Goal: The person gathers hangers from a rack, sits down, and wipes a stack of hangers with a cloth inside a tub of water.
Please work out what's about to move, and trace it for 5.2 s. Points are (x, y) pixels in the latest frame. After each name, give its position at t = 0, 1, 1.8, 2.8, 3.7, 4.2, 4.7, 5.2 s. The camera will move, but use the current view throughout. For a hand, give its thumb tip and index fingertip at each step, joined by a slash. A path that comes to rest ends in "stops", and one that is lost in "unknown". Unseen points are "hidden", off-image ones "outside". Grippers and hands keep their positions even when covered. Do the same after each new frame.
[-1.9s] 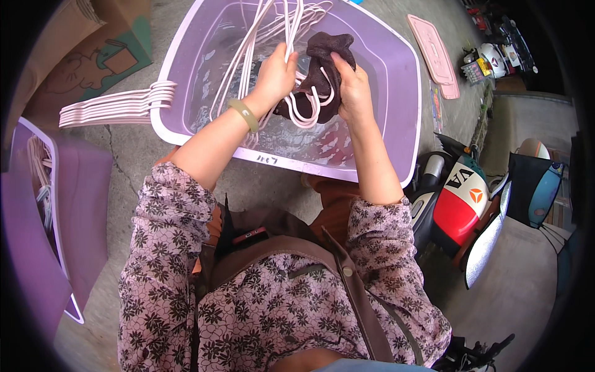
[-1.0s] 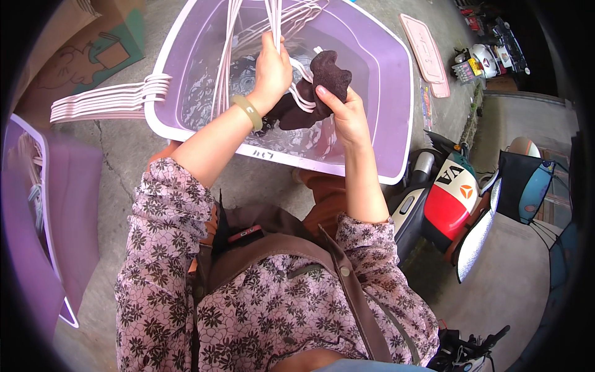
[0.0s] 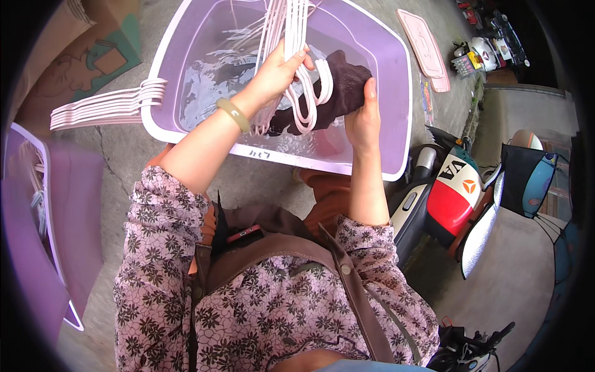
bunch of pink hangers: (288, 51) (292, 59) (281, 48) (240, 39) (251, 31) (268, 71) (289, 95) (286, 83)
dark brown cloth: (335, 88) (300, 116) (290, 113) (280, 135) (291, 115) (300, 121) stops
left hand: (306, 51)/(308, 51) (306, 52)/(307, 62) (295, 48)/(291, 53) (253, 25)/(244, 9) (271, 31)/(261, 9) (269, 24)/(287, 21) (304, 75)/(307, 70) (309, 80)/(313, 70)
right hand: (363, 81)/(341, 73) (292, 129)/(292, 116) (274, 116)/(278, 101) (283, 122)/(276, 113) (307, 96)/(316, 79) (278, 76)/(276, 77) (282, 82)/(277, 86) (333, 83)/(359, 59)

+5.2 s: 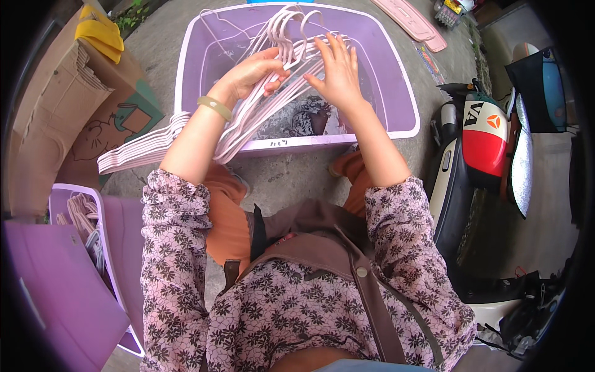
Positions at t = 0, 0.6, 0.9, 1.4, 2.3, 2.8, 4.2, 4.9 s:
bunch of pink hangers: (274, 82) (136, 80) (77, 116) (128, 123) (138, 144) (135, 140) (143, 134) (143, 134)
left hand: (287, 71)/(288, 64) (134, 54)/(134, 47) (106, 79)/(103, 62) (161, 103)/(164, 85) (167, 115)/(172, 96) (179, 99)/(179, 95) (258, 99)/(232, 71) (303, 128)/(305, 112)
right hand: (312, 68)/(320, 41) (154, 47)/(148, 31) (105, 89)/(104, 79) (192, 91)/(190, 89) (179, 116)/(191, 96) (197, 97)/(197, 92) (248, 113)/(234, 90) (312, 137)/(306, 133)

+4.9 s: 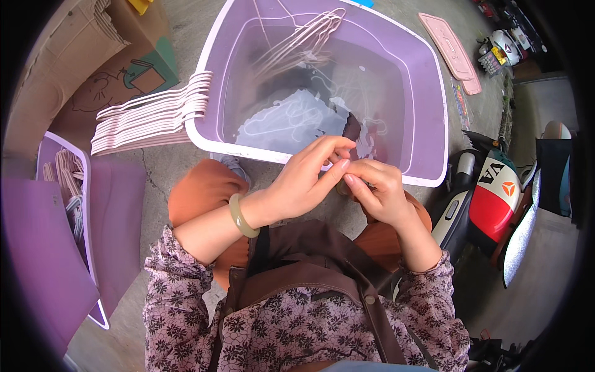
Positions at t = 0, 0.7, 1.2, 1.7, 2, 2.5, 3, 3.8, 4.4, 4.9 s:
bunch of pink hangers: (299, 42) (310, 45) (334, 75) (389, 71) (416, 80) (374, 89) (382, 67) (328, 75) (337, 93) (342, 94)
thin pale blue hanger: hidden hidden (315, 54) (338, 87) (322, 87) (285, 79) hidden hidden hidden hidden
left hand: (343, 164)/(350, 145) (326, 155)/(332, 120) (335, 160)/(345, 144) (335, 114)/(337, 107) (324, 96)/(313, 81) (273, 63)/(264, 61) (345, 88)/(355, 67) (344, 56)/(348, 49) (360, 87)/(360, 78) (351, 51)/(368, 55)
right hand: (348, 174)/(343, 167) (316, 38)/(315, 34) (371, 84)/(378, 76) (426, 91)/(434, 107) (447, 96)/(452, 115) (438, 120)/(450, 132) (431, 87)/(428, 111) (351, 103)/(340, 98) (327, 57)/(316, 23) (338, 8)/(329, 6)

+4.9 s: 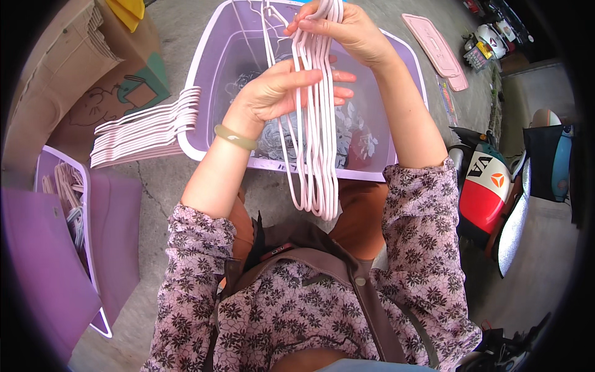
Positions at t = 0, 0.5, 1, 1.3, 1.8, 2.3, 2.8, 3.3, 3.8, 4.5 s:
dark brown cloth: (325, 143) (325, 143) (326, 146) (339, 140) (309, 109) (316, 95) (317, 90) (321, 132) (322, 107) (325, 139)
bunch of pink hangers: (314, 102) (285, 101) (288, 80) (262, 77) (271, 69) (267, 66) (275, 72) (281, 87) (303, 74) (311, 89)
left hand: (319, 64)/(338, 64) (274, 30)/(290, 40) (265, 25)/(290, 18) (264, 38)/(283, 34) (289, 59)/(299, 64) (273, 48)/(286, 48) (269, 44)/(289, 45) (264, 46)/(276, 44) (305, 48)/(320, 66) (317, 71)/(307, 77)
right hand: (305, 26)/(298, 23) (324, 88)/(323, 84) (335, 168)/(332, 163) (346, 123)/(341, 126) (316, 87)/(314, 78) (322, 76)/(317, 74) (299, 101)/(317, 71) (316, 149)/(313, 135) (311, 124)/(315, 114) (311, 135)/(324, 116)

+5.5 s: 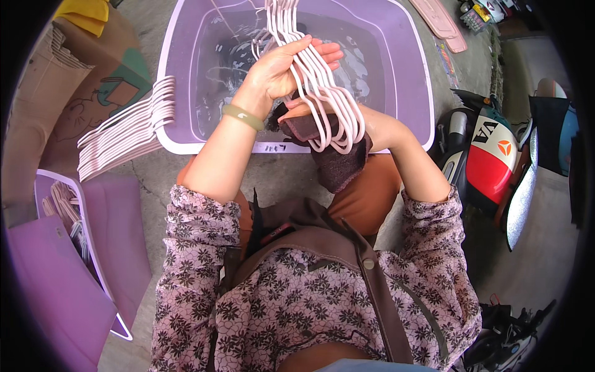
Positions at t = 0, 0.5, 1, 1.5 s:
dark brown cloth: (327, 149) (317, 139) (304, 134) (288, 113)
bunch of pink hangers: (311, 70) (297, 67) (299, 64) (302, 59)
left hand: (309, 35)/(323, 42) (305, 35)/(316, 34) (314, 39)/(315, 35) (295, 23)/(324, 39)
right hand: (330, 151)/(302, 107) (317, 146)/(300, 126) (297, 131)/(290, 121) (297, 101)/(290, 84)

